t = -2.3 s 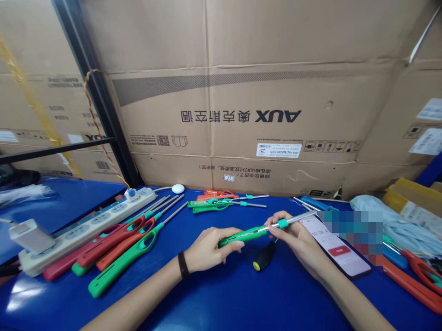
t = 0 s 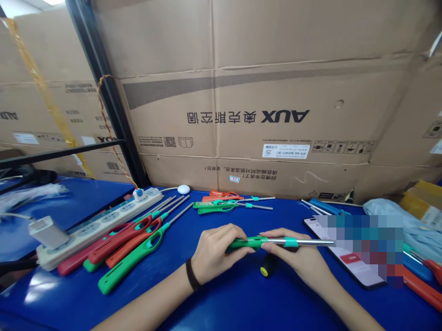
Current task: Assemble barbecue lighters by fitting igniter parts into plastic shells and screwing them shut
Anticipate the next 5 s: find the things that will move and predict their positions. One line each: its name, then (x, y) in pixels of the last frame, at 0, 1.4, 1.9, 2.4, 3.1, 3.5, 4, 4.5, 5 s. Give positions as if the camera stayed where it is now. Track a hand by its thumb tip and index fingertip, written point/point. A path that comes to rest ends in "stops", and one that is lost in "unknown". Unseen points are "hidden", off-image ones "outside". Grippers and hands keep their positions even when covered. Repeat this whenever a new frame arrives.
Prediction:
green barbecue lighter: (258, 242) (257, 238) (259, 243) (258, 240) (258, 244) (257, 244) (252, 239) (248, 245) (247, 244)
right hand: (263, 243)/(261, 236) (264, 238)/(262, 235) (266, 239)/(264, 236) (266, 242)/(261, 233) (266, 245)/(261, 241) (265, 245)/(261, 239) (283, 215)/(279, 214) (280, 223)/(284, 213) (259, 259)/(256, 265)

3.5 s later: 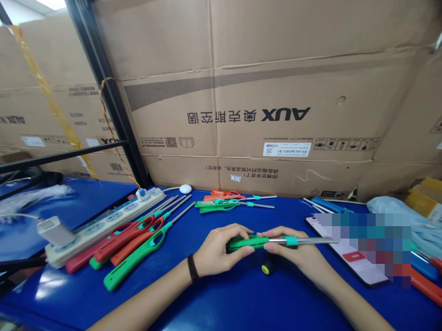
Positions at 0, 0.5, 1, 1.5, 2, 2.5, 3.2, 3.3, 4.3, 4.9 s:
green barbecue lighter: (258, 242) (253, 238) (249, 243) (248, 242) (249, 242) (251, 242) (251, 243) (251, 243) stops
left hand: (252, 251)/(250, 244) (249, 246)/(248, 241) (251, 250)/(249, 245) (249, 250)/(247, 246) (241, 253)/(248, 245) (243, 253)/(246, 251) (244, 252)/(247, 251) (244, 252)/(248, 250) (245, 261)/(251, 248) (237, 257)/(253, 248)
right hand: (265, 244)/(261, 237) (284, 213)/(280, 213) (282, 221)/(286, 211) (260, 257)/(258, 263) (260, 257)/(259, 265) (260, 261)/(255, 268) (259, 260)/(257, 271) (260, 261)/(256, 270) (269, 245)/(261, 243) (265, 249)/(257, 243)

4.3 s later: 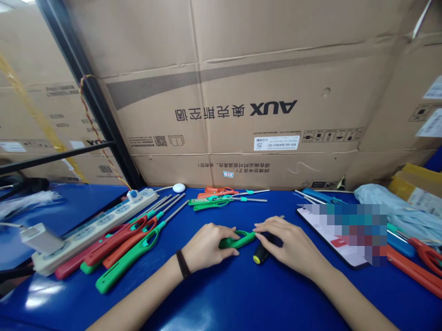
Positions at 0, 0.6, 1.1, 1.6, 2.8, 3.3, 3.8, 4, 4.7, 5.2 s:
green plastic shell half: (233, 242) (240, 240) (226, 245) (227, 245) (236, 241) (239, 241) (244, 240) (244, 239) (236, 238) (235, 240)
black and yellow screwdriver: (262, 253) (262, 253) (262, 253) (262, 253) (264, 264) (273, 276) stops
left hand: (239, 255)/(244, 242) (231, 251)/(246, 242) (224, 260)/(232, 241) (225, 261)/(233, 239) (230, 251)/(236, 237) (235, 250)/(238, 244) (238, 250)/(245, 245) (238, 249)/(245, 244) (237, 245)/(238, 240) (241, 245)/(247, 239)
right hand: (260, 238)/(253, 236) (257, 242)/(250, 237) (255, 243)/(250, 240) (256, 242)/(251, 239) (256, 243)/(248, 237) (256, 247)/(249, 240) (252, 248)/(245, 240) (253, 248)/(246, 238) (255, 249)/(245, 234) (256, 247)/(248, 223)

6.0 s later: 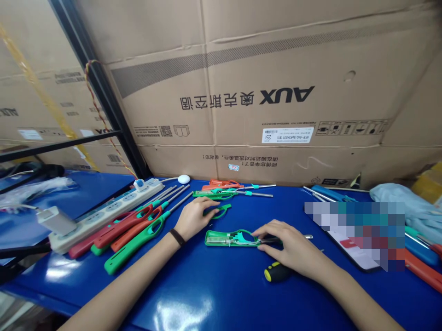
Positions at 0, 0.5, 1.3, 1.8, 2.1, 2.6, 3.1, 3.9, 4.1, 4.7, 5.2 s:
left hand: (219, 210)/(222, 207) (238, 250)/(240, 248) (238, 251)/(241, 248) (241, 251)/(241, 245) (241, 251)/(242, 243) (241, 250)/(242, 248) (239, 251)/(242, 246) (241, 246)/(243, 249) (243, 250)/(243, 250) (242, 253)/(251, 249) (243, 252)/(250, 251)
right hand: (260, 247)/(253, 239) (257, 244)/(257, 246) (257, 244)/(259, 249) (258, 241)/(260, 245) (259, 241)/(260, 245) (261, 244)/(262, 247) (263, 244)/(262, 248) (264, 244)/(263, 249) (266, 243)/(264, 248) (270, 245)/(265, 250) (271, 246)/(265, 251)

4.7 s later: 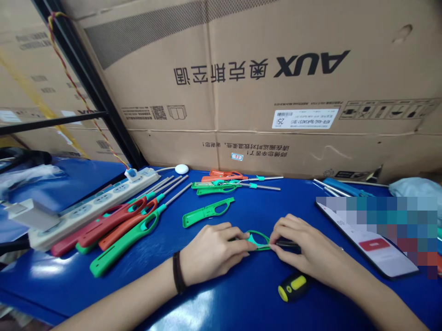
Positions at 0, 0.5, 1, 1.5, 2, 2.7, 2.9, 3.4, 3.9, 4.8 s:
left hand: (248, 254)/(257, 249) (248, 254)/(256, 252) (248, 253)/(255, 253) (250, 253)/(253, 254) (250, 254)/(252, 254) (249, 253)/(253, 255) (249, 254)/(253, 255) (250, 255)/(252, 254) (249, 258)/(256, 253) (248, 258)/(254, 258)
right hand: (278, 245)/(274, 251) (280, 247)/(273, 252) (275, 249)/(270, 251) (274, 249)/(269, 253) (271, 250)/(264, 255) (269, 254)/(263, 260) (272, 254)/(268, 261) (279, 255)/(276, 264) (275, 254)/(267, 261) (275, 252)/(268, 260)

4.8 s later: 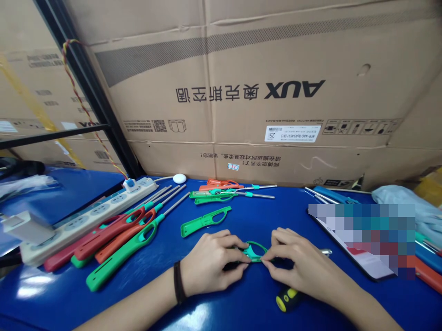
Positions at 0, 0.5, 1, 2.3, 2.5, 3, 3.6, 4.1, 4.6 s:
left hand: (245, 266)/(251, 266) (248, 273)/(256, 265) (237, 258)/(247, 260) (245, 270)/(250, 266) (243, 266)/(249, 265) stops
right hand: (271, 259)/(265, 267) (272, 262)/(270, 271) (273, 262)/(272, 270) (272, 265)/(270, 269) (276, 254)/(271, 256) (282, 255)/(280, 255) (279, 254)/(277, 258) (279, 254)/(275, 257) (277, 254)/(270, 255)

